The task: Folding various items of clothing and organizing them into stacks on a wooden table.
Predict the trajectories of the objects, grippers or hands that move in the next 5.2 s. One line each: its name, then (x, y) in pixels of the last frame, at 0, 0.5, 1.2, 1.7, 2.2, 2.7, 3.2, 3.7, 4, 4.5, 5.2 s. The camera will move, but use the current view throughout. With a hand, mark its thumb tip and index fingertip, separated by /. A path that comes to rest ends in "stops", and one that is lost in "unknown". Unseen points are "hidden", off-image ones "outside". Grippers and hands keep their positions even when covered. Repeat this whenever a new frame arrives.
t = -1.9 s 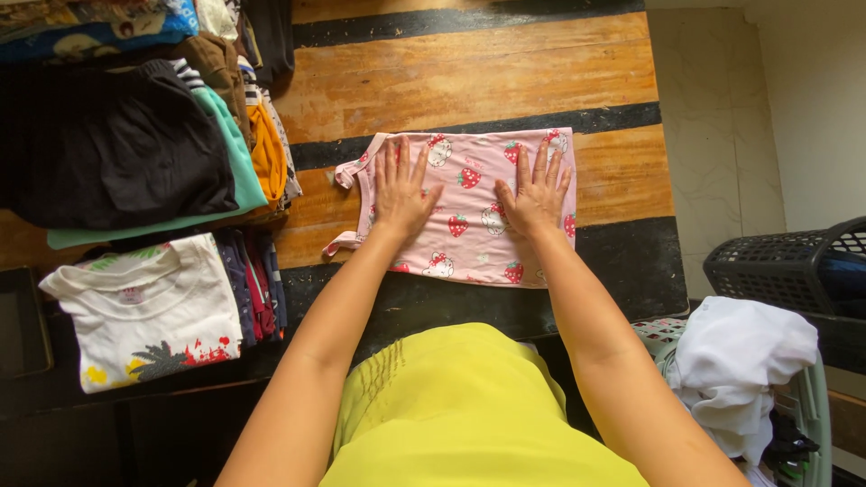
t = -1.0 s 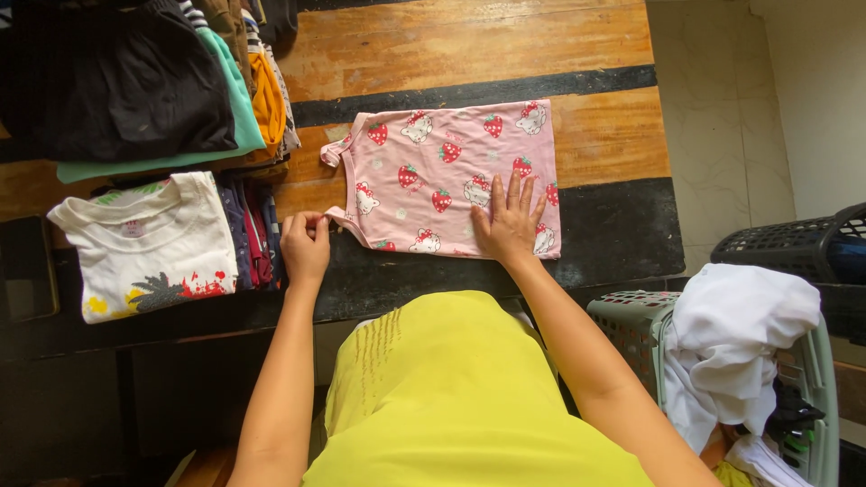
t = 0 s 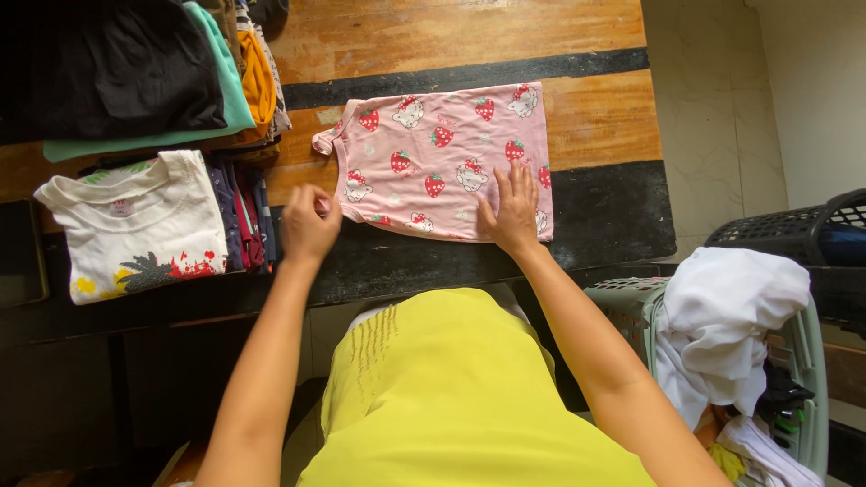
pink strawberry-print camisole: (444, 161) (440, 157) (441, 159) (442, 158) (443, 159) (443, 156) (449, 155) (445, 147) (445, 142) stops
left hand: (333, 198)/(324, 200) (355, 213)/(356, 208) (381, 213)/(358, 220) (370, 218)/(362, 218) (375, 219)/(366, 233) (391, 248)/(378, 229) (378, 234)/(372, 226) (374, 198)/(368, 195) (380, 188)/(367, 181) (418, 184)/(401, 148) (421, 202)/(408, 165)
right hand: (478, 201)/(499, 167) (481, 202)/(498, 172) (482, 204)/(499, 174) (484, 204)/(500, 175) (484, 204)/(501, 175) (502, 228)/(522, 224) (546, 233)/(553, 224) (549, 172)/(552, 174) (541, 161)/(549, 156) (441, 189)/(450, 151) (496, 189)/(515, 155)

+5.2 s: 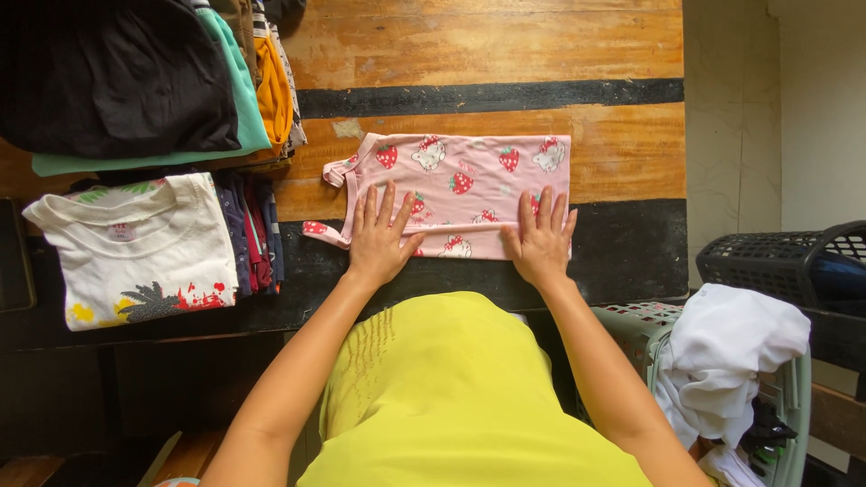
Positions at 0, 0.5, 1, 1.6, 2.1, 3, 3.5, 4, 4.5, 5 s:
pink strawberry-print camisole: (460, 196) (453, 173) (451, 167) (448, 175) (451, 176) (476, 169) (476, 169) (479, 169) stops
left hand: (422, 233)/(411, 192) (371, 118)/(362, 102) (365, 116)/(368, 107) (365, 153)/(369, 142) (342, 134)/(347, 117) (328, 88)/(341, 83) (336, 79)/(343, 69) (346, 101)/(343, 83) (353, 87)/(332, 55) (458, 173)/(447, 126)
right hand: (503, 225)/(526, 190) (560, 118)/(567, 97) (562, 126)/(561, 114) (549, 176)/(548, 167) (550, 181)/(547, 174) (532, 177)/(562, 150) (533, 175)/(563, 148) stops

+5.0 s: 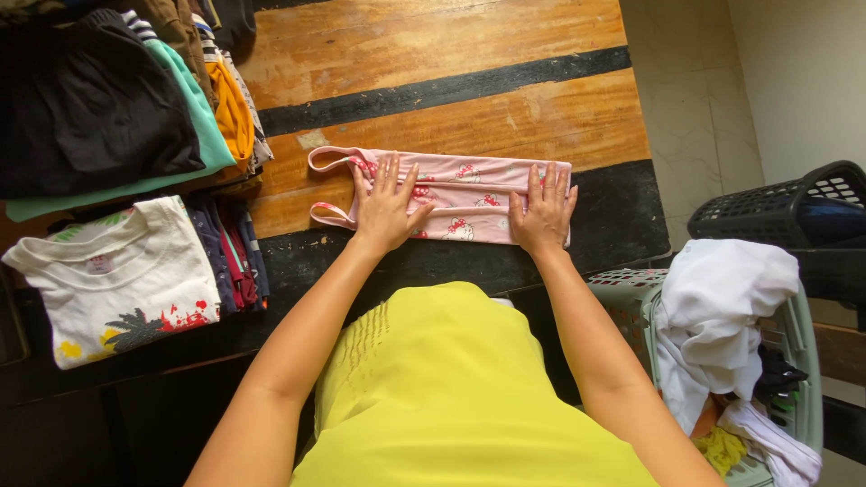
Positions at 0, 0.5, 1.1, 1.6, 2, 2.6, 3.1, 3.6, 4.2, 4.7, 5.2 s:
pink strawberry-print camisole: (457, 198) (471, 206) (470, 206) (466, 207) (448, 210) (389, 208) (383, 207) (397, 200) (399, 214) (381, 200) (335, 134)
left hand: (432, 206)/(416, 164) (468, 217)/(458, 180) (562, 213)/(561, 189) (560, 207)/(566, 196) (543, 197)/(544, 195) (363, 187)/(366, 179) (353, 202)/(360, 191) (398, 205)/(393, 174) (394, 216)/(379, 187) (296, 199)/(370, 165) (276, 155)/(295, 101)
right hand: (512, 196)/(535, 167) (580, 207)/(601, 205) (569, 211)/(572, 211) (566, 210)/(566, 213) (554, 208)/(546, 203) (409, 217)/(421, 178) (391, 239)/(402, 192) (392, 242)/(398, 195) (426, 210)/(437, 190) (404, 255)/(384, 253) (398, 113)/(354, 115)

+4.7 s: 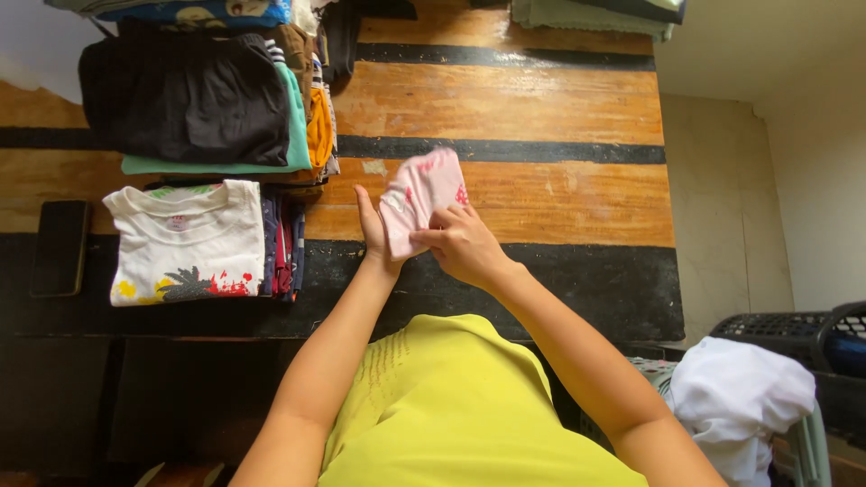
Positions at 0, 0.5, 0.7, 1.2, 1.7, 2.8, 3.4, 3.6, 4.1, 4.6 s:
pink strawberry-print camisole: (424, 196) (403, 132) (386, 85) outside outside outside hidden hidden hidden hidden
left hand: (354, 183)/(419, 169) (357, 138)/(378, 103) (285, 106)/(325, 62) outside outside outside outside unknown
right hand: (433, 245)/(416, 239) (455, 127)/(419, 124) (454, 61)/(426, 58) outside outside outside outside outside (532, 182)/(545, 159) outside

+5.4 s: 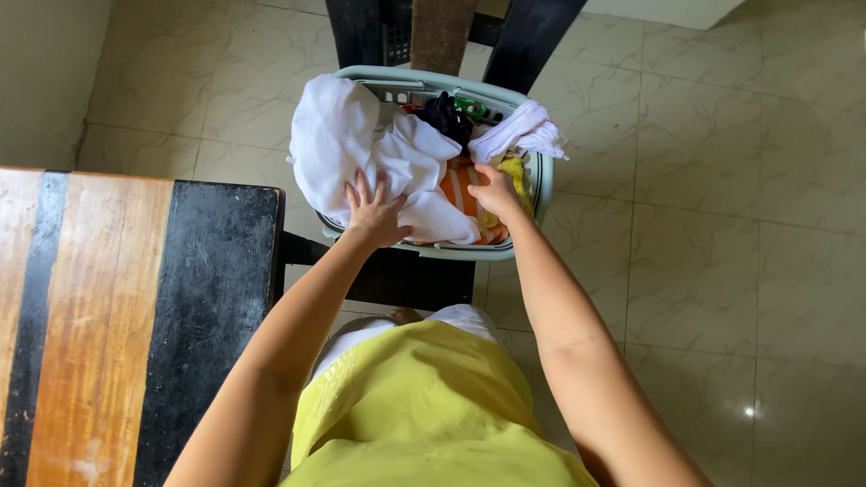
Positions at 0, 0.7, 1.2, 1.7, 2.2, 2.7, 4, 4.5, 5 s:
pale lilac underwear: (522, 133) (522, 133) (527, 116) (388, 93) (157, 263) outside outside outside outside
left hand: (414, 231)/(405, 195) (415, 195)/(411, 175) (414, 183)/(415, 165) (397, 144)/(376, 112) (124, 288)/(132, 265) outside (45, 444)/outside (64, 430)/(4, 439) (47, 439)/(10, 445)
right hand: (469, 187)/(478, 164) (473, 165)/(477, 155) (474, 134)/(479, 124) (419, 47)/(409, 50) (153, 104)/(171, 105) outside outside outside outside

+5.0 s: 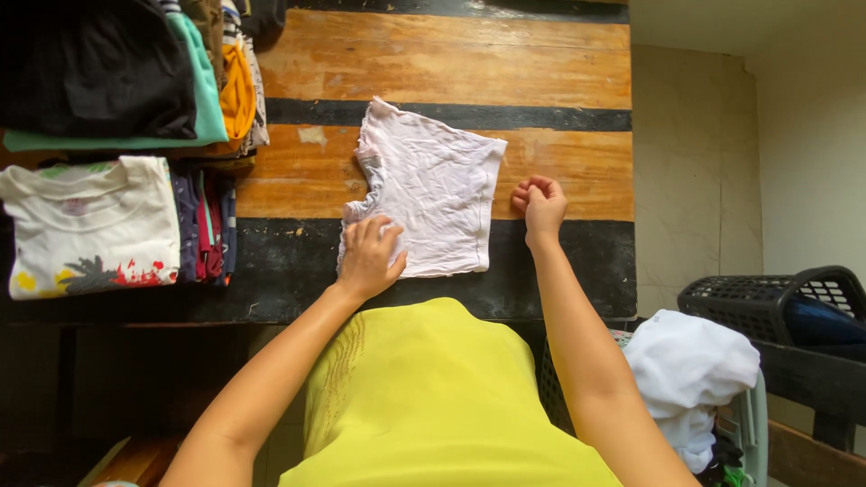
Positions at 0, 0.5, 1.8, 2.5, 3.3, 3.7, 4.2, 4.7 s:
pale lilac underwear: (430, 193) (422, 181) (404, 200) (416, 205) (424, 186) (422, 182) (410, 186) (427, 142)
left hand: (407, 252)/(404, 228) (465, 201)/(456, 200) (391, 203)/(402, 187) (433, 253)/(399, 228) (343, 180)/(369, 175) (361, 175)/(385, 172) (331, 163)/(360, 150) (378, 243)/(367, 209)
right hand: (533, 182)/(534, 173) (468, 207)/(469, 201) (418, 197)/(419, 170) (455, 193)/(447, 179) (500, 150)/(494, 147) (490, 168)/(480, 165) (483, 170)/(440, 158) (484, 194)/(485, 159)

